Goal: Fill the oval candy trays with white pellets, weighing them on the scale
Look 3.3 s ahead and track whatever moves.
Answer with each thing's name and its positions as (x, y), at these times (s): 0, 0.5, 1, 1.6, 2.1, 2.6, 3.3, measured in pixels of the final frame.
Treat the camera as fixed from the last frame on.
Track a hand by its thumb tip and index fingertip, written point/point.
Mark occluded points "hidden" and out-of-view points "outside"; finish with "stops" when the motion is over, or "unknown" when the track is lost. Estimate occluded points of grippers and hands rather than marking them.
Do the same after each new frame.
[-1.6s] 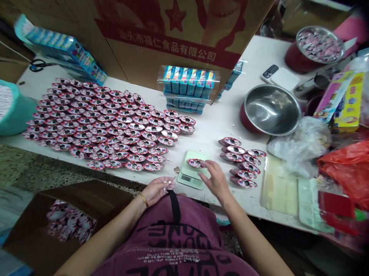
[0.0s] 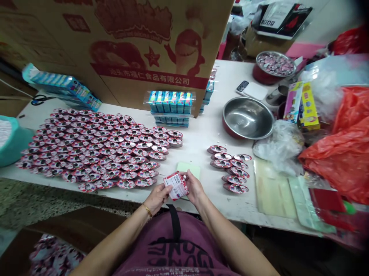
oval pink candy pack: (176, 186) (178, 184) (177, 181) (175, 177) (185, 178) stops
handful of white pellets: hidden hidden hidden hidden (165, 195) (148, 201) (133, 225)
left hand: (172, 186)/(174, 188) (173, 186)/(176, 186) (172, 183)/(176, 182) (171, 181)/(174, 177) (166, 185)/(171, 186) (151, 190)/(152, 195) (138, 215)/(139, 222)
right hand: (189, 169)/(181, 174) (191, 168)/(183, 173) (190, 167)/(183, 172) (186, 172)/(183, 173) (189, 181)/(186, 182) (187, 202)/(184, 199) (169, 224)/(166, 220)

